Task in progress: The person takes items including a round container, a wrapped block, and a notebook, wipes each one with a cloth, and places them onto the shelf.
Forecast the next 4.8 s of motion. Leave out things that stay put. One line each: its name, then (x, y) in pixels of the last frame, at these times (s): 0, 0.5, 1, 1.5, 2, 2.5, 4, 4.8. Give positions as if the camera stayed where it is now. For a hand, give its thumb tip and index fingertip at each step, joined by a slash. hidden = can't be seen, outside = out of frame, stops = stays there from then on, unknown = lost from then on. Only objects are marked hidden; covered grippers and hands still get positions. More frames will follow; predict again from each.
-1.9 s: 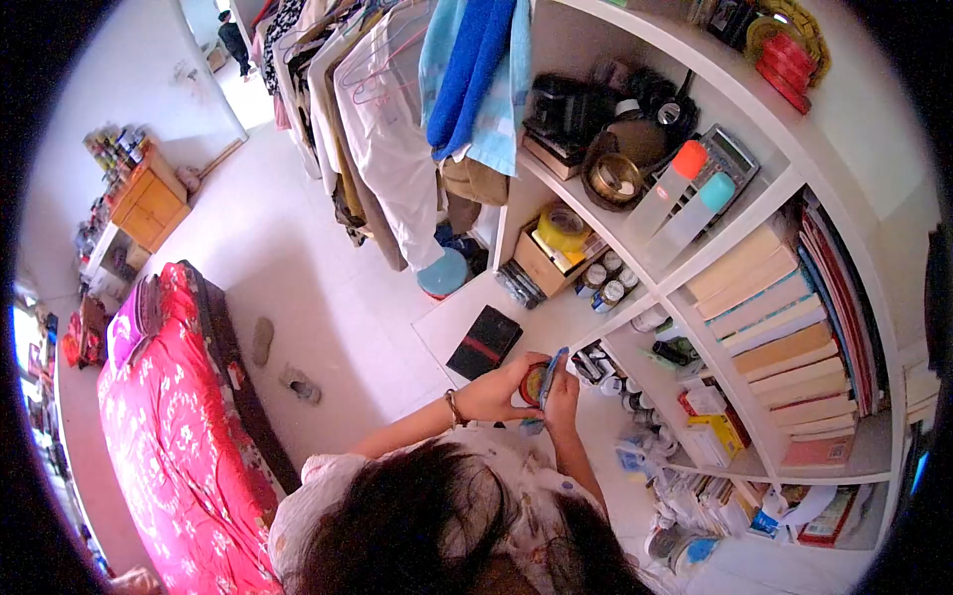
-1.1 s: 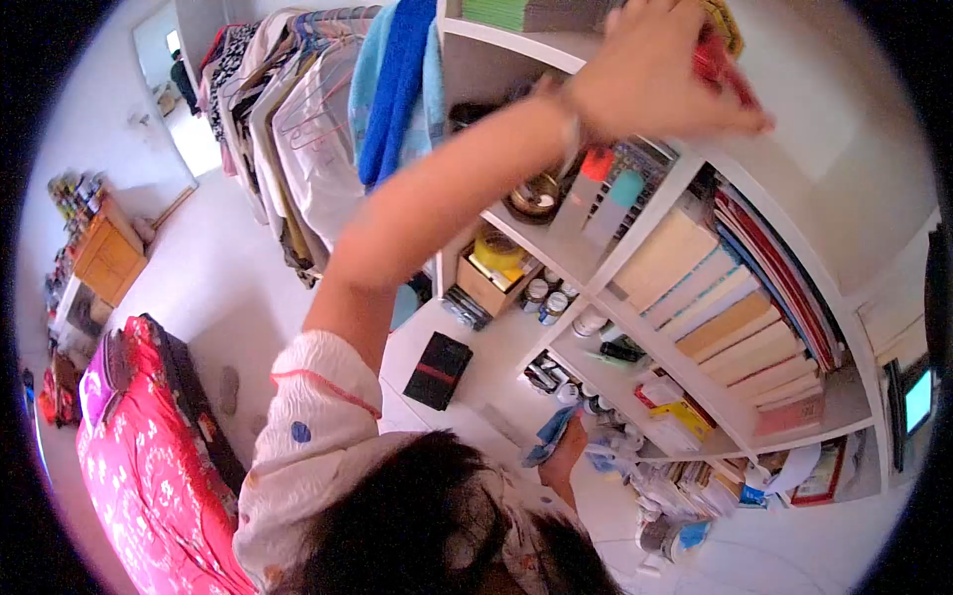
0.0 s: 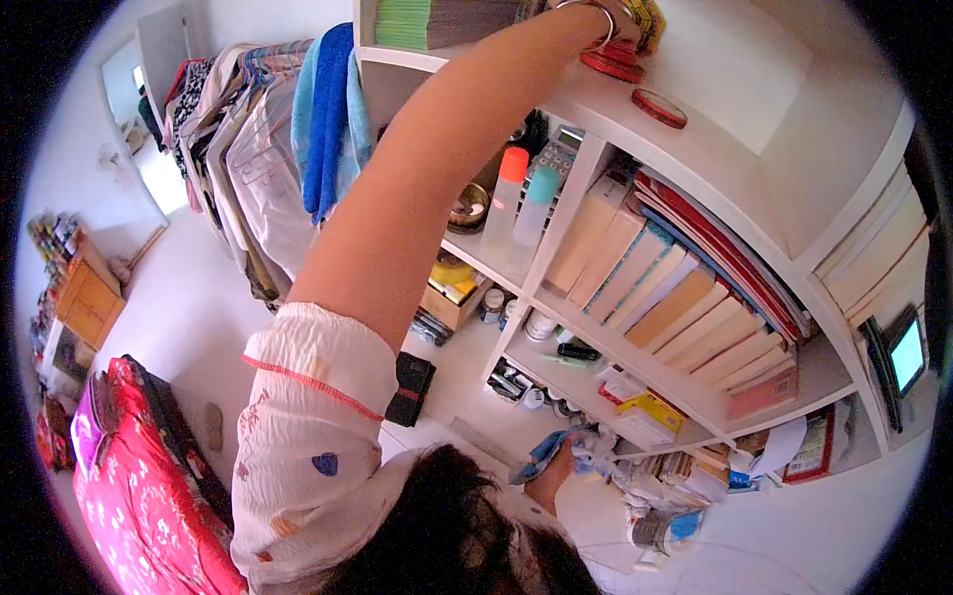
round red tin with pale label: (618, 40) (529, 122) (467, 382) (431, 393) (418, 406) (419, 389) hidden hidden
blue and grey cloth: (542, 455) (534, 437) (485, 387) (447, 394) (435, 400) (442, 394) (424, 420) (429, 396)
left hand: (641, 32)/(613, 6) (546, 198)/(534, 101) (485, 410)/(465, 365) (446, 425)/(440, 387) (444, 419)/(447, 412) (427, 398)/(427, 379) (399, 407)/(425, 421) (421, 415)/(416, 399)
right hand: (571, 434)/(554, 444) (566, 417)/(553, 419) (506, 381)/(493, 360) (437, 405)/(460, 393) (438, 402)/(438, 402) (442, 399)/(438, 408) (418, 428)/(418, 417) (422, 403)/(426, 391)

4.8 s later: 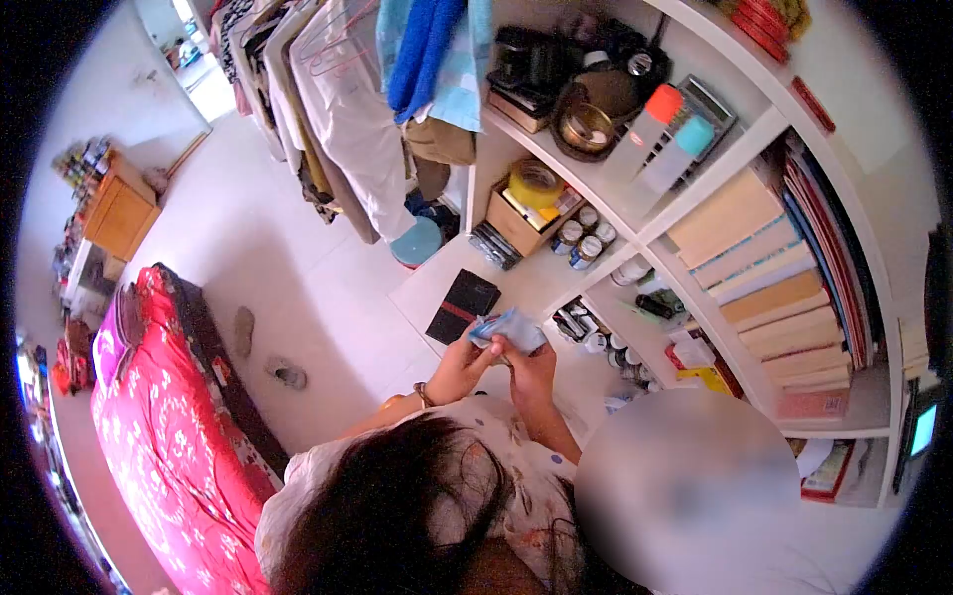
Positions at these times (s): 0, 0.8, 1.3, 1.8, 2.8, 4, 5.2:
round red tin with pale label: hidden hidden (466, 317) (488, 343) (473, 366) hidden (497, 321)
blue and grey cloth: (509, 330) (497, 326) (496, 326) (556, 302) (508, 364) (488, 353) (533, 315)
left hand: (499, 350)/(494, 331) (490, 355)/(485, 309) (475, 355)/(484, 301) (484, 373)/(497, 313) (465, 379)/(486, 336) (499, 373)/(490, 326) (514, 348)/(493, 293)
right hand: (501, 337)/(505, 324) (479, 330)/(492, 313) (500, 322)/(495, 316) (556, 326)/(546, 316) (528, 389)/(514, 370) (506, 342)/(500, 318) (549, 326)/(524, 308)

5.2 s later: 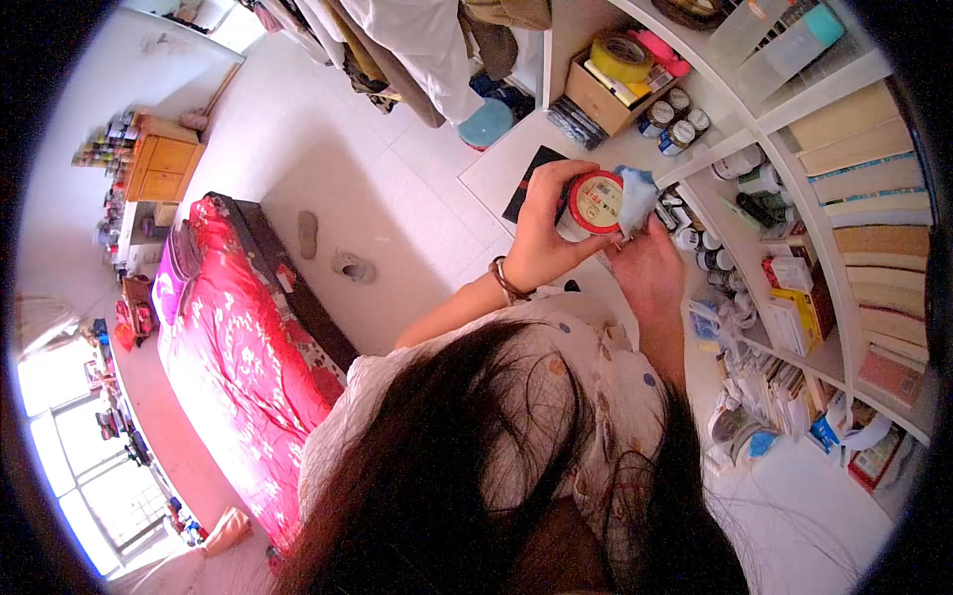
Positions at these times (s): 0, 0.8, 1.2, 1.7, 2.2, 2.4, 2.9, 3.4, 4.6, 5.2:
round red tin with pale label: (599, 202) (550, 189) stops
round red tin with yellow floral label: hidden hidden hidden hidden hidden hidden hidden (665, 202) (642, 219) (624, 209)
blue and grey cloth: (636, 199) (668, 291) (677, 313) (689, 298) (677, 297) (680, 300) (673, 298) (714, 206) (661, 202) (645, 204)
left hand: (613, 237)/(590, 168) (562, 214)/(549, 170) (575, 168)/(564, 144) unknown
right hand: (654, 214)/(624, 190) (666, 293)/(674, 282) (698, 306)/(689, 296) (710, 288)/(697, 292) (701, 291)/(691, 291) (705, 292)/(697, 294) (697, 287)/(685, 286) (720, 229)/(704, 215) (684, 208)/(644, 186) (665, 219)/(633, 198)

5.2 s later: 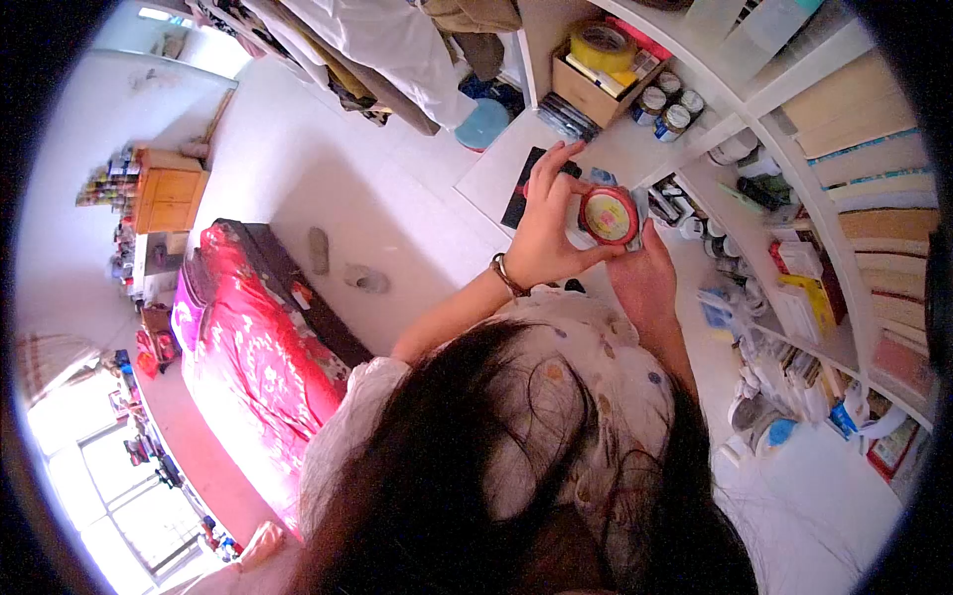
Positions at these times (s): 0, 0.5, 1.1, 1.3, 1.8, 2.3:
round red tin with yellow floral label: (608, 216) (558, 222) (540, 191) stops
blue and grey cloth: (633, 205) (557, 237) (635, 291) (655, 298) (659, 284) hidden
left hand: (617, 248)/(595, 191) (576, 250)/(549, 205) (555, 211)/(519, 168) (582, 184)/(536, 118) unknown
right hand: (655, 219)/(621, 200) (575, 260)/(564, 239) (659, 284)/(650, 288) (678, 292)/(668, 299) (683, 275)/(670, 285) unknown

